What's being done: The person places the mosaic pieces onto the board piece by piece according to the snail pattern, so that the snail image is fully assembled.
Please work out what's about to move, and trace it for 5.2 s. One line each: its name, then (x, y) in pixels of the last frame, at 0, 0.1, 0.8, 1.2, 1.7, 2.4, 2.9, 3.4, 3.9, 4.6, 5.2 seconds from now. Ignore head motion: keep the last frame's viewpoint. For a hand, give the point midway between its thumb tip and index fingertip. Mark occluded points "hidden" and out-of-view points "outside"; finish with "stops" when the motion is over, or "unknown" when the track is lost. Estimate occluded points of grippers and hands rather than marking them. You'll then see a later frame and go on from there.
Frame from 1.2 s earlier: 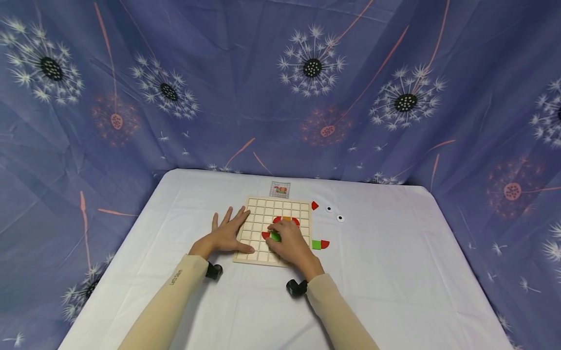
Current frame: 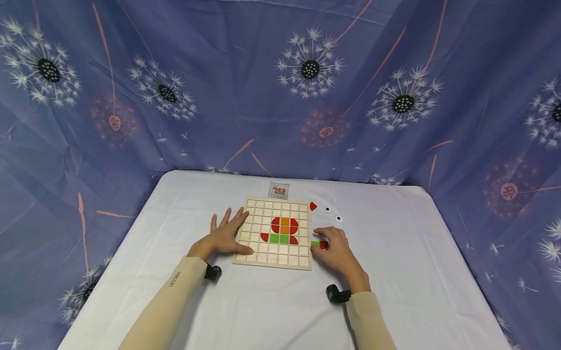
green square tile: (316, 244) (316, 244) (316, 244) (312, 236) (293, 230) (273, 226) (267, 228) stops
right hand: (314, 241) (314, 243) (317, 246) (312, 239) (293, 233) (271, 229) (266, 229) (264, 228) (263, 228) (287, 215) (316, 210)

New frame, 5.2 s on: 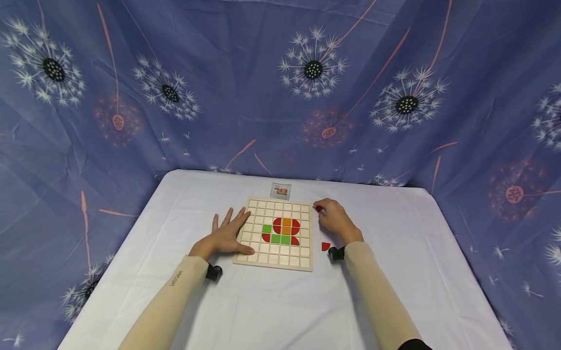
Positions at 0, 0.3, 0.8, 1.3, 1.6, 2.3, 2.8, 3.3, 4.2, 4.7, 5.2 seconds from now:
red quarter-circle tile: (319, 208) (321, 209) (321, 211) (322, 213) (321, 213) (316, 213) (299, 212) (278, 217) (268, 220) stops
right hand: (318, 211) (321, 210) (321, 212) (321, 215) (321, 215) (315, 215) (298, 215) (276, 220) (266, 220) stops

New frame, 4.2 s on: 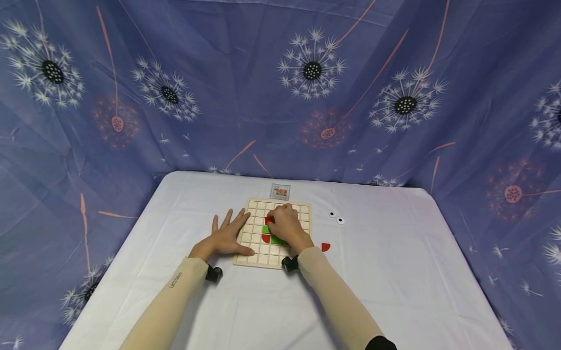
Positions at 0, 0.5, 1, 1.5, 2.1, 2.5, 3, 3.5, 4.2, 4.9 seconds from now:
right hand: (266, 221) (266, 222) (267, 222) (276, 226) (307, 239) (322, 246) (326, 249) (330, 245) (326, 247) (323, 241)

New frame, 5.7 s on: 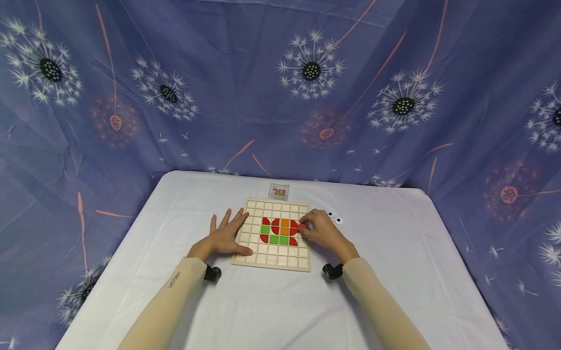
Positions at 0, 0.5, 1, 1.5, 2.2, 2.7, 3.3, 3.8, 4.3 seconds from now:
red quarter-circle tile: (301, 227) (277, 223) (268, 221) (260, 220) stops
right hand: (300, 228) (278, 224) (265, 222) (257, 220) (253, 222) (255, 222) (255, 222) (255, 220) (266, 215)

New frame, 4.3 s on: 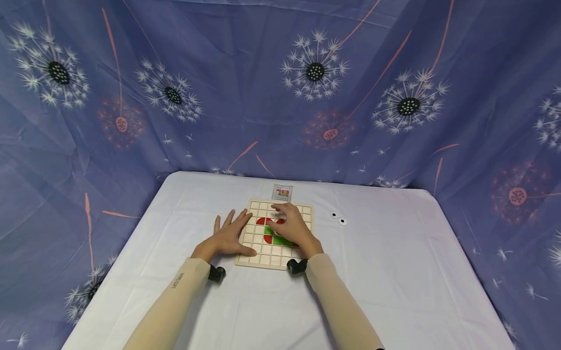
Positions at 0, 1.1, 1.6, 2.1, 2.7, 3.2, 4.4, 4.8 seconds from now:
white eye tile with black dot: (342, 221) (342, 221) (342, 221) (343, 221) (342, 221) (338, 222) (314, 214) (301, 214)
right hand: (269, 216) (339, 215) (348, 219) (346, 221) (344, 223) (340, 223) (314, 216) (300, 216)

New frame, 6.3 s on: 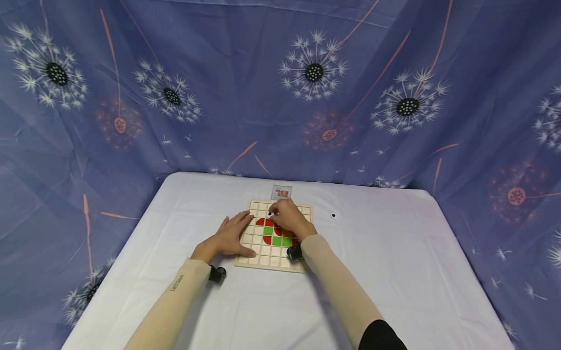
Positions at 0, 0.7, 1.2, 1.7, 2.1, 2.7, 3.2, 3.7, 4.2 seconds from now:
white eye tile with black dot: (333, 215) (333, 215) (333, 215) (333, 215) (334, 215) (332, 216) (312, 211) (285, 209) (268, 211)
right hand: (269, 216) (271, 213) (304, 206) (328, 213) (333, 216) (333, 219) (312, 212) (283, 211) (267, 213)

